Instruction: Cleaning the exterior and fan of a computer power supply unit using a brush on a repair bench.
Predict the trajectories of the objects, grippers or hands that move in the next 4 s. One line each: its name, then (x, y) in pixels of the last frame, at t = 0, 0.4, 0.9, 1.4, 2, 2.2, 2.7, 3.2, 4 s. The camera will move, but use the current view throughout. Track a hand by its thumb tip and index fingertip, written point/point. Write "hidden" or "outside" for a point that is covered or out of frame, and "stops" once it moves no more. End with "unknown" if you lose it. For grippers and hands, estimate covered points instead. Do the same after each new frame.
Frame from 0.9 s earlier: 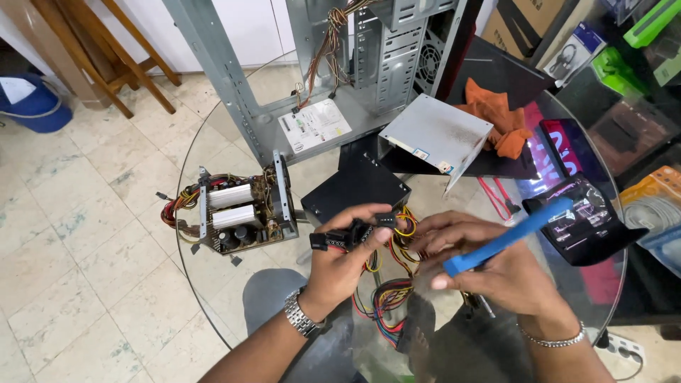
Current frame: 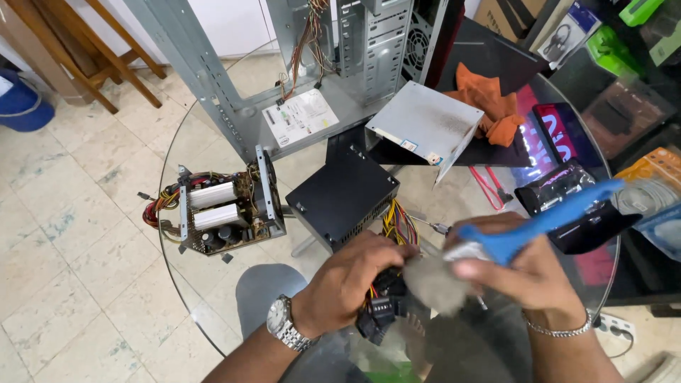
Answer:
blue-handled paint brush: (509, 240) (498, 227) (509, 231) (519, 244) (519, 296) (525, 258) (510, 249) (535, 222) (535, 221)
multicolored power cable bundle with black connectors: (389, 274) (392, 272) (394, 272) (393, 273) (387, 267) (383, 267) (393, 270) (389, 271) (397, 301)
left hand: (407, 289)/(403, 256) (392, 271)/(391, 273) (387, 268)/(388, 272) (381, 263)/(389, 269) (400, 277)/(381, 253) (387, 263)/(376, 248) (393, 267)/(385, 253) (375, 278)/(384, 231) (357, 353)/(400, 319)
right hand: (465, 254)/(466, 259) (437, 251)/(460, 264) (440, 251)/(464, 265) (439, 255)/(471, 271) (438, 286)/(438, 269) (433, 253)/(446, 253) (430, 253)/(455, 265) (464, 195)/(508, 232) (476, 197)/(507, 227)

